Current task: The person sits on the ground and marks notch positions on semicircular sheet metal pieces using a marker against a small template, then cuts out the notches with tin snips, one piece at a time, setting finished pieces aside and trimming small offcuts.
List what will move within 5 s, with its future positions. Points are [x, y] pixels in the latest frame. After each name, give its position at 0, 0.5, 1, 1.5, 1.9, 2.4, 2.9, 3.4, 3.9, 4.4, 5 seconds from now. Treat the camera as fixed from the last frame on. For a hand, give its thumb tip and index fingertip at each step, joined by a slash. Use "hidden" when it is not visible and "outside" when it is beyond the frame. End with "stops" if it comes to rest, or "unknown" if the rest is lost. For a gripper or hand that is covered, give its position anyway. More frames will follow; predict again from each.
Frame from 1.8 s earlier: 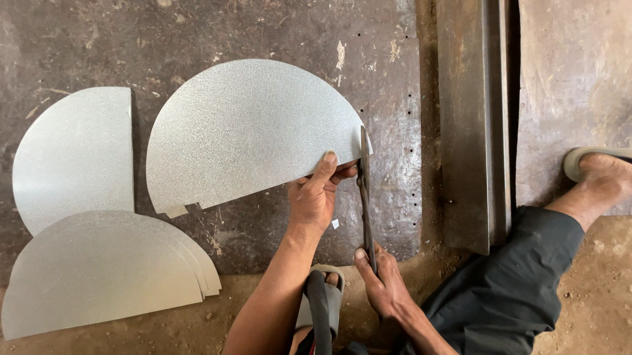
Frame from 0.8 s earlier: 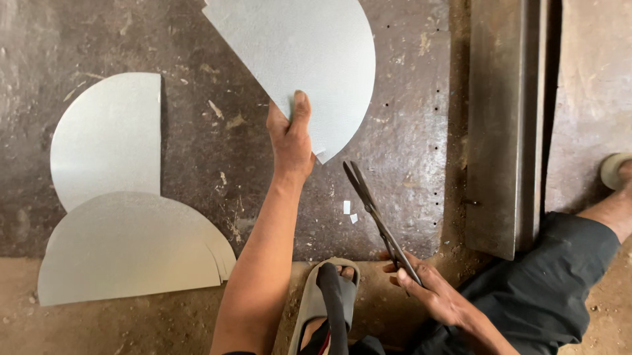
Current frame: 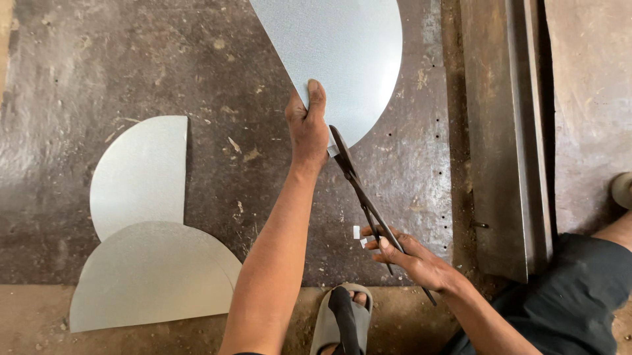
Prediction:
semicircular metal sheet with notches at both ends: [336, 49] [334, 38] [333, 34] [324, 32] [288, 52] [295, 99] [304, 90] stops
long dark tin snips: [364, 201] [366, 201] [365, 201] [361, 198] [377, 201] [388, 207] [382, 197] [382, 195] [384, 195] [392, 199] [393, 199]
left hand: [315, 83]/[323, 106] [315, 79]/[320, 106] [313, 79]/[317, 104] [312, 88]/[314, 102] [312, 107]/[304, 92] [341, 126]/[341, 113] [355, 128]/[352, 123] [356, 127]/[352, 124] [356, 126]/[353, 127] [339, 125]/[344, 113] [346, 130]/[354, 120]
right hand: [380, 237]/[366, 233] [380, 235]/[367, 229] [376, 235]/[382, 248] [374, 237]/[383, 242] [400, 246]/[395, 233] [394, 250]/[380, 241] [385, 232]/[370, 221] [383, 231]/[371, 221] [381, 230]/[384, 246] [393, 237]/[378, 226] [392, 234]/[379, 221]

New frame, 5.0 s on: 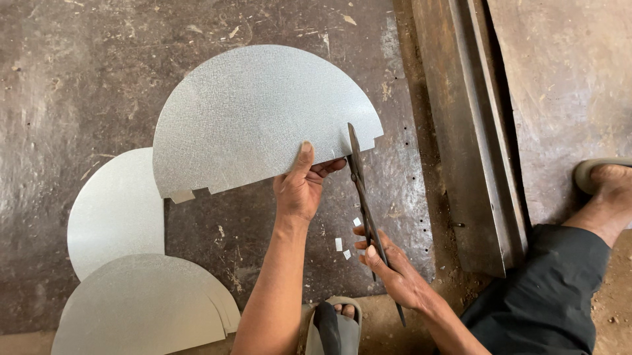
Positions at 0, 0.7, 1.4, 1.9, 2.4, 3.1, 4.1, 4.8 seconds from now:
semicircular metal sheet with notches at both ends: [262, 116] [268, 118] [257, 106] [326, 112] [331, 115] [315, 121] [301, 153] [281, 174]
long dark tin snips: [365, 209] [364, 208] [348, 237] [353, 254] [352, 257] [345, 252] [387, 245] [387, 245]
small rectangular metal offcut: hidden hidden hidden hidden hidden hidden [370, 172] [336, 218]
left hand: [309, 149]/[317, 138] [310, 149]/[319, 140] [226, 125]/[203, 120] [268, 101]/[243, 80] [268, 102]/[245, 81] [271, 111]/[233, 87] [291, 183]/[287, 174] [276, 198]/[261, 189]
right hand: [367, 244]/[356, 232] [368, 243]/[354, 234] [375, 284]/[375, 291] [389, 299]/[384, 293] [384, 305]/[392, 310] [378, 294]/[374, 281] [380, 205]/[389, 192] [366, 209]/[373, 224]

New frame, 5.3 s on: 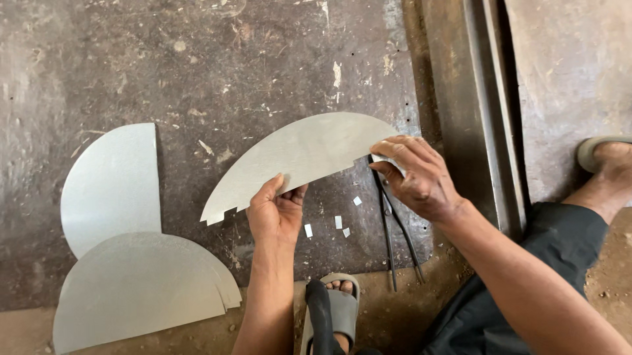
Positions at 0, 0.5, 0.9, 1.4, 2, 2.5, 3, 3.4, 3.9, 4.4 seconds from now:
semicircular metal sheet with notches at both ends: [301, 156] [297, 163] [274, 142] [308, 172] [356, 195] [339, 153] [342, 195] [319, 120] [304, 113] [304, 113]
left hand: [275, 177]/[278, 171] [274, 178]/[277, 173] [278, 178]/[270, 167] [306, 183]/[301, 162] [316, 177]/[286, 148] [294, 184]/[292, 186] [305, 228]/[323, 229] [267, 206]/[247, 181] [204, 260]/[159, 258] [236, 265]/[210, 242]
right hand: [371, 161]/[375, 153] [380, 157]/[410, 180] [394, 180]/[414, 149] [375, 209]/[393, 169] [380, 234]/[378, 224] [420, 210]/[409, 203] [409, 241]/[397, 248] [370, 176]/[362, 182] [368, 235]/[367, 248] [332, 255]/[332, 259]

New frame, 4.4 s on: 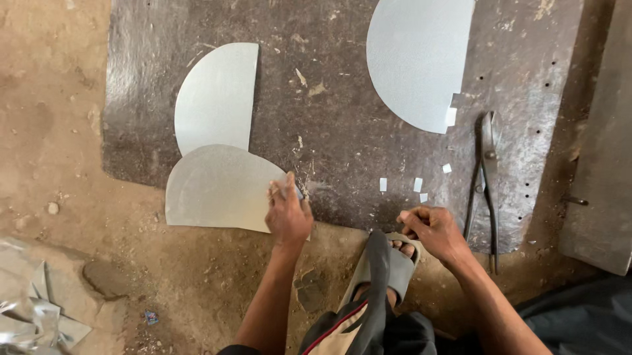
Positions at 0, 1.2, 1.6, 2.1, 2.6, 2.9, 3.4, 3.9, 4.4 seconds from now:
long dark tin snips: [484, 182] [484, 182] [484, 182] [483, 186] [501, 193] [514, 170] [466, 188] [472, 180] [473, 180]
semicircular metal sheet: [229, 190] [236, 198] [238, 200] [354, 172] [366, 145] [343, 109] [346, 71] [349, 70] [357, 66]
left hand: [306, 199]/[287, 171] [291, 229]/[288, 235] [267, 234]/[274, 231] [345, 190]/[356, 184] [389, 165]/[400, 158] [406, 146]/[409, 129] [426, 119]/[432, 100] [431, 123]/[441, 109] [430, 120]/[444, 113]
right hand: [402, 215]/[401, 220] [415, 231]/[410, 233] [429, 226]/[425, 229] [466, 230]/[495, 234] [486, 229]/[484, 231] [480, 227]/[477, 228] [456, 236]/[444, 225] [458, 225]/[444, 214] [453, 226]/[450, 240]

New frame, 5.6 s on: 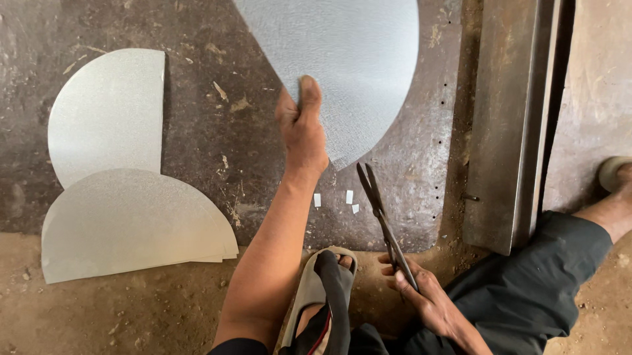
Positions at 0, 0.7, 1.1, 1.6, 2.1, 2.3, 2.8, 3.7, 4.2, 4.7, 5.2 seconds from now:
long dark tin snips: [384, 227] [374, 217] [371, 215] [371, 216] [386, 218] [405, 212] [394, 209] [393, 204] [395, 202] [391, 211] [397, 203]
semicircular metal sheet: [341, 54] [377, 72] [382, 72] [372, 72] [273, 35] [261, 54] [300, 86] [321, 90] [323, 88] [305, 81] [314, 88]
left hand: [314, 84]/[313, 115] [343, 94]/[345, 114] [344, 95]/[348, 109] [340, 99]/[343, 121] [306, 101]/[316, 120] [325, 106]/[328, 107] [344, 132]/[353, 124] [357, 143]/[363, 131] [356, 143]/[364, 141] [352, 136]/[357, 143] [349, 143]/[368, 145]
right hand: [393, 271]/[380, 259] [382, 267]/[373, 251] [386, 265]/[391, 266] [380, 261]/[388, 261] [399, 268]/[385, 251] [406, 263]/[389, 248] [394, 256]/[378, 241] [389, 244]/[378, 234] [386, 245]/[389, 259] [391, 252]/[373, 240] [393, 249]/[376, 236]

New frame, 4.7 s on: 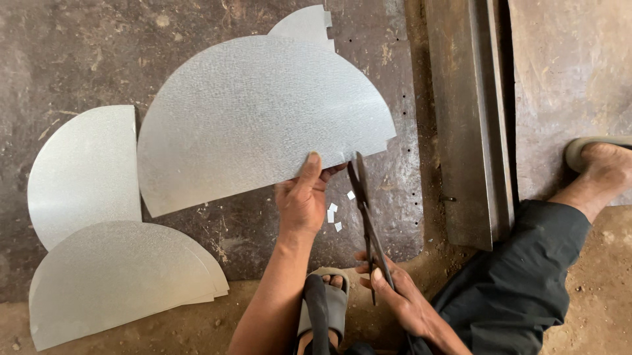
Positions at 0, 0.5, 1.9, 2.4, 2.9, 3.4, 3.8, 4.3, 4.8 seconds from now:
long dark tin snips: [368, 225] [379, 217] [359, 241] [358, 259] [360, 262] [354, 254] [361, 221] [409, 226] [409, 226]
semicircular metal sheet: [262, 118] [270, 125] [268, 120] [348, 114] [352, 117] [330, 112] [269, 127] [279, 132] [306, 166]
left hand: [315, 161]/[321, 167] [312, 169]/[330, 169] [253, 137]/[241, 128] [290, 111]/[272, 90] [288, 115]/[266, 93] [294, 120]/[267, 100] [248, 139]/[230, 153] [275, 165]/[269, 158] [286, 182]/[283, 175]
right hand: [373, 266]/[357, 256] [375, 263]/[359, 252] [381, 291]/[381, 287] [398, 307]/[393, 284] [395, 312]/[414, 316] [383, 299]/[383, 288] [373, 273]/[377, 263] [394, 223]/[408, 209] [387, 187]/[444, 221]

